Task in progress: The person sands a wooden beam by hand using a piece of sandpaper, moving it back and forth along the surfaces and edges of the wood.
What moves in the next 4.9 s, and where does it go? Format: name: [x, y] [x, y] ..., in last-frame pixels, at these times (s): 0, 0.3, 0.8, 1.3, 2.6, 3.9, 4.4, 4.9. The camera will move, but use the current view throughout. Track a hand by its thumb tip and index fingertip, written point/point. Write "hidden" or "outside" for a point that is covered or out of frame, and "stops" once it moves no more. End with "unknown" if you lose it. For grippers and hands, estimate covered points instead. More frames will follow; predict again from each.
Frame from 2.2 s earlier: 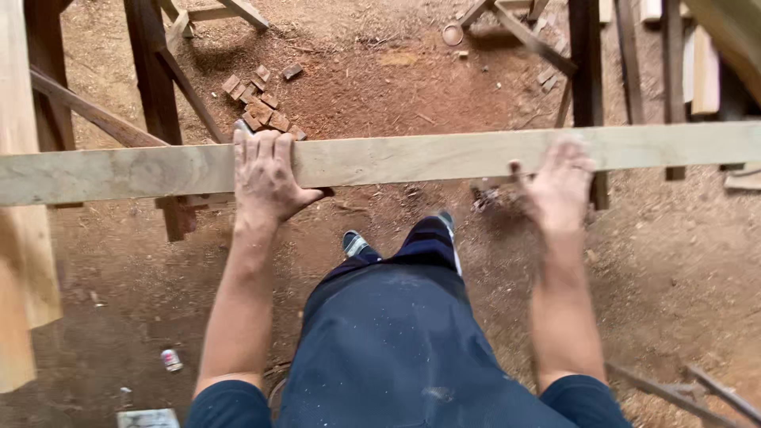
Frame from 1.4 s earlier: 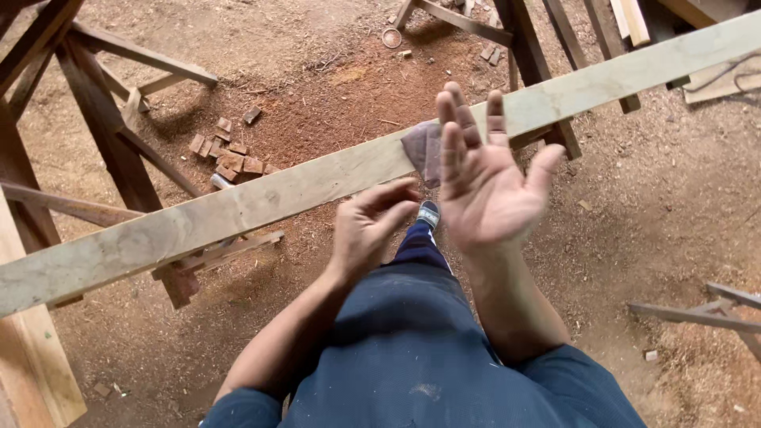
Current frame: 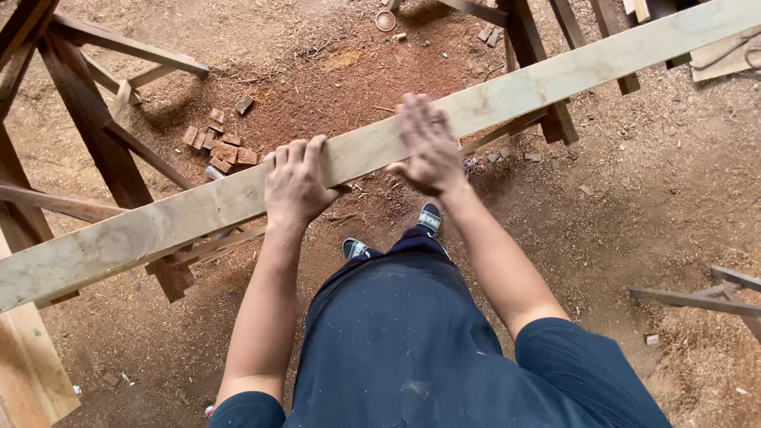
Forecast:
long pale wooden beam: [339, 159] [372, 161] [413, 153] [429, 149] [445, 168] [464, 140] [478, 136] [496, 123]
left hand: [349, 195]/[319, 136] [343, 193]/[334, 144] [348, 200]/[338, 151] [358, 201]/[350, 153] [382, 184]/[370, 179] [365, 201]/[342, 166] [517, 131]/[497, 134] [490, 139]/[467, 136]
right hand: [408, 135]/[415, 98] [444, 168]/[474, 97] [500, 145]/[548, 72] [532, 135]/[547, 76] [544, 137]/[557, 144] [521, 131]/[538, 125] [559, 137]/[560, 107] [619, 121]/[602, 60]

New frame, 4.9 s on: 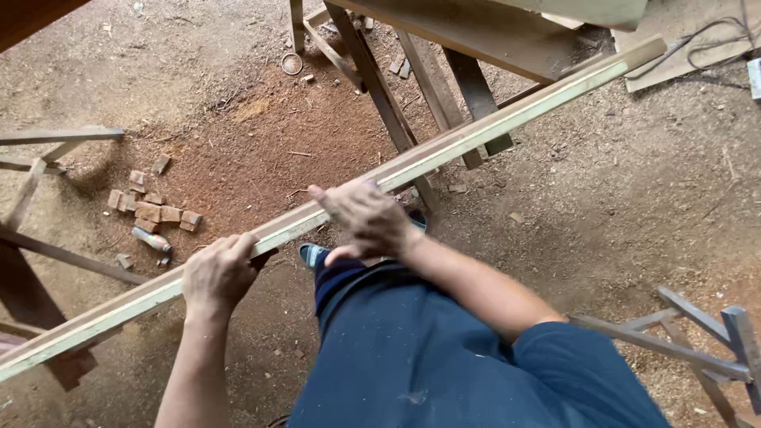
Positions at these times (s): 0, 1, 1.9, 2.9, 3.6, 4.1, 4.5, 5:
long pale wooden beam: [244, 254] [245, 262] [250, 270] [292, 235] [289, 237] stops
folded purple-brown sandpaper: hidden [480, 124] [438, 154] [515, 131] [527, 112] [510, 120] [560, 105] [543, 99]
left hand: [272, 251]/[246, 253] [356, 214]/[335, 219] [364, 218]/[340, 218] [349, 216]/[319, 216] [349, 210]/[322, 215] [432, 169]/[427, 146] [432, 151]/[426, 161] [423, 154]/[421, 164]
right hand: [339, 260]/[334, 179] [484, 160]/[486, 113] [453, 176]/[450, 155] [516, 116]/[516, 98] [538, 136]/[535, 105] [526, 147]/[509, 124] [568, 129]/[553, 100] [538, 117]/[523, 95]

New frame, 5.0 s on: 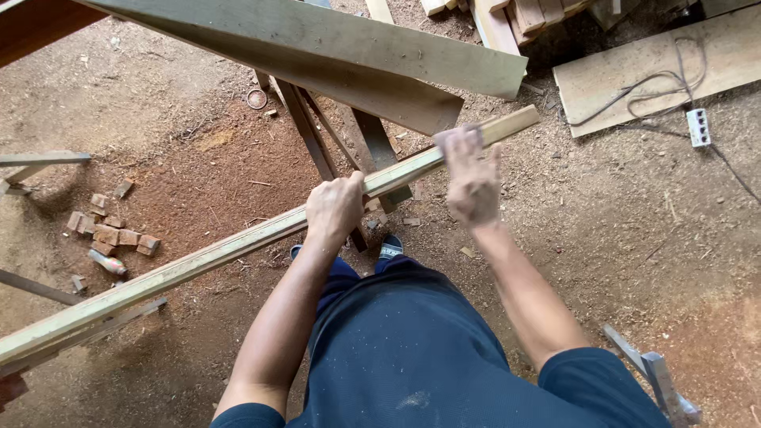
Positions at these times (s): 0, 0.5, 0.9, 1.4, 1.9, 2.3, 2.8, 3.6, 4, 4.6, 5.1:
long pale wooden beam: [208, 258] [201, 259] [206, 248] [203, 253] [198, 250] [199, 255] [198, 256] [196, 252] [197, 257] [191, 254] [165, 271]
folded purple-brown sandpaper: [457, 140] [460, 130] [422, 146] [462, 132] [396, 163] [425, 139] [470, 117] [396, 156] [429, 133] [384, 154] [364, 168]
left hand: [353, 182]/[351, 191] [356, 181]/[353, 188] [354, 179]/[353, 181] [352, 178]/[352, 182] [355, 173]/[354, 180] [353, 171]/[352, 180] [353, 172]/[353, 180] [351, 168]/[351, 176] [348, 171]/[347, 180] [357, 174]/[355, 174] [238, 239]/[214, 239]
right hand: [452, 156]/[440, 135] [449, 143]/[433, 142] [431, 164]/[421, 143] [452, 143]/[450, 123] [422, 162]/[408, 147] [437, 153]/[412, 138] [456, 130]/[442, 112] [431, 157]/[408, 143] [443, 144]/[425, 125] [405, 177]/[383, 155] [372, 197]/[349, 176]

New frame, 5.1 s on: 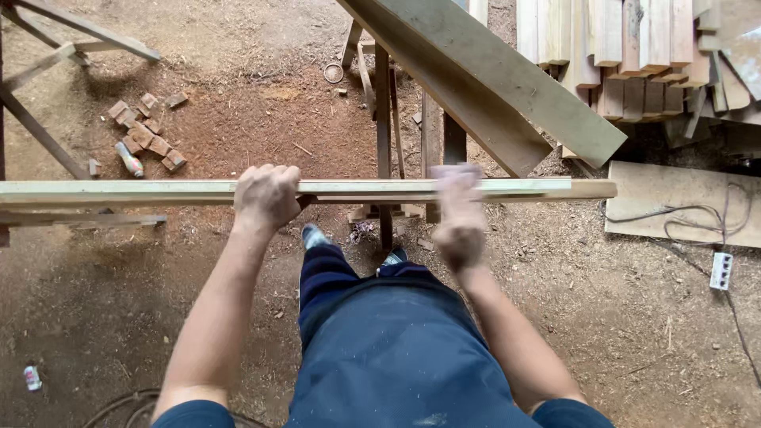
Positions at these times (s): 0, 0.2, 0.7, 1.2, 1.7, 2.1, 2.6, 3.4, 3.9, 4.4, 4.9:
long pale wooden beam: [238, 190] [227, 191] [196, 186] [180, 190] [174, 189] [165, 173] [166, 201] [161, 196] [93, 203] [73, 213] [8, 196]
folded purple-brown sandpaper: [455, 178] [421, 173] [369, 177] [370, 175] [343, 178] [317, 165] [320, 189] [313, 186] [409, 185] [432, 188] [432, 204]
left hand: [310, 192]/[291, 182] [298, 178]/[289, 186] [293, 169]/[292, 182] [301, 174]/[296, 186] [304, 178]/[298, 185] [306, 170]/[299, 172] [296, 185]/[295, 197] [293, 179]/[293, 190] [238, 202]/[236, 170] [68, 222]/[63, 208] [85, 202]/[87, 185]
right hand: [451, 206]/[438, 179] [432, 192]/[425, 171] [384, 193]/[372, 172] [375, 183]/[377, 172] [358, 195]/[339, 171] [335, 202]/[320, 174] [344, 215]/[322, 193] [322, 202]/[326, 180] [405, 208]/[399, 185] [433, 210]/[424, 190] [427, 229]/[427, 203]

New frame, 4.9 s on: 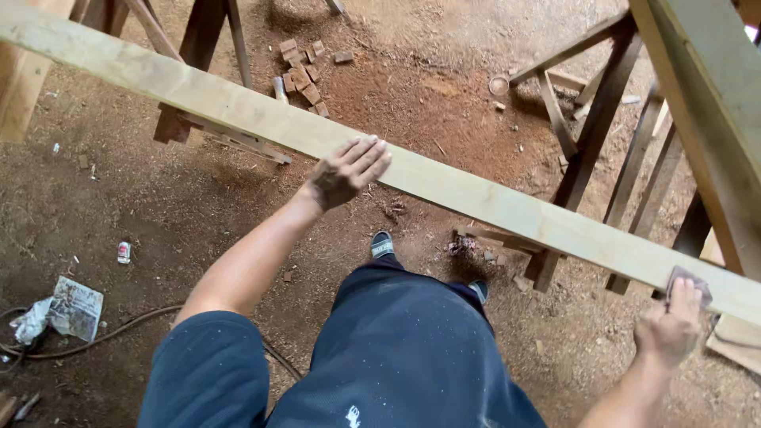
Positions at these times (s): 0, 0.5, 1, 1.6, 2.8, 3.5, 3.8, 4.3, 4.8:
long pale wooden beam: [321, 138] [360, 166] [365, 167] [293, 151] [232, 118] [228, 116] [207, 109] [224, 116] [204, 112]
folded purple-brown sandpaper: [687, 287] [539, 226] [563, 227] [416, 189] [383, 155] [362, 147] [327, 141] [201, 107] [238, 111]
left hand: [375, 165]/[387, 152] [354, 198]/[365, 126] [345, 193]/[342, 119] [272, 183]/[249, 93] [247, 157]/[244, 95] [250, 159]/[245, 101] [225, 153]/[220, 67] [133, 108]/[130, 52] [152, 136]/[125, 37]
right hand: [669, 308]/[676, 282] [506, 243]/[514, 216] [523, 229]/[541, 210] [390, 189]/[423, 178] [335, 140]/[375, 135] [310, 145]/[366, 123] [290, 158]/[333, 123] [178, 146]/[214, 89] [197, 138]/[243, 94]

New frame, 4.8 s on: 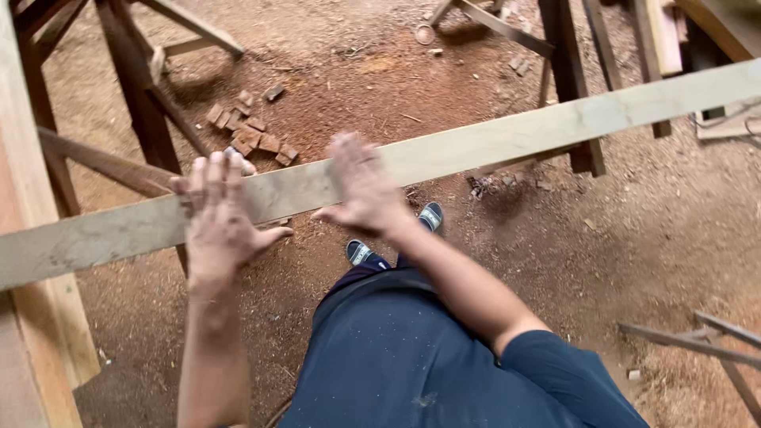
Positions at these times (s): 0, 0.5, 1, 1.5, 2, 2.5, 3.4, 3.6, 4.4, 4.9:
long pale wooden beam: [333, 181] [325, 186] [375, 162] [430, 156] [418, 166] [359, 172] [410, 167] [404, 169] [405, 172] [417, 176]
folded purple-brown sandpaper: [350, 163] hidden hidden hidden [590, 110] [608, 116] [612, 115] [470, 146] [562, 125] [525, 141]
left hand: [297, 233]/[232, 156] [281, 204]/[271, 165] [320, 191]/[311, 146] [455, 170]/[440, 128] [478, 160]/[478, 119] [492, 154]/[494, 119] [467, 191]/[445, 122] [463, 181]/[436, 135] [467, 189]/[437, 141] [461, 188]/[442, 144]
right hand: [326, 211]/[345, 145] [420, 165]/[461, 112] [452, 135]/[443, 106] [532, 154]/[543, 94] [566, 125]/[579, 92] [592, 127]/[601, 110] [580, 110]/[609, 82] [460, 170]/[479, 120] [543, 112]/[566, 107] [494, 168]/[511, 116]

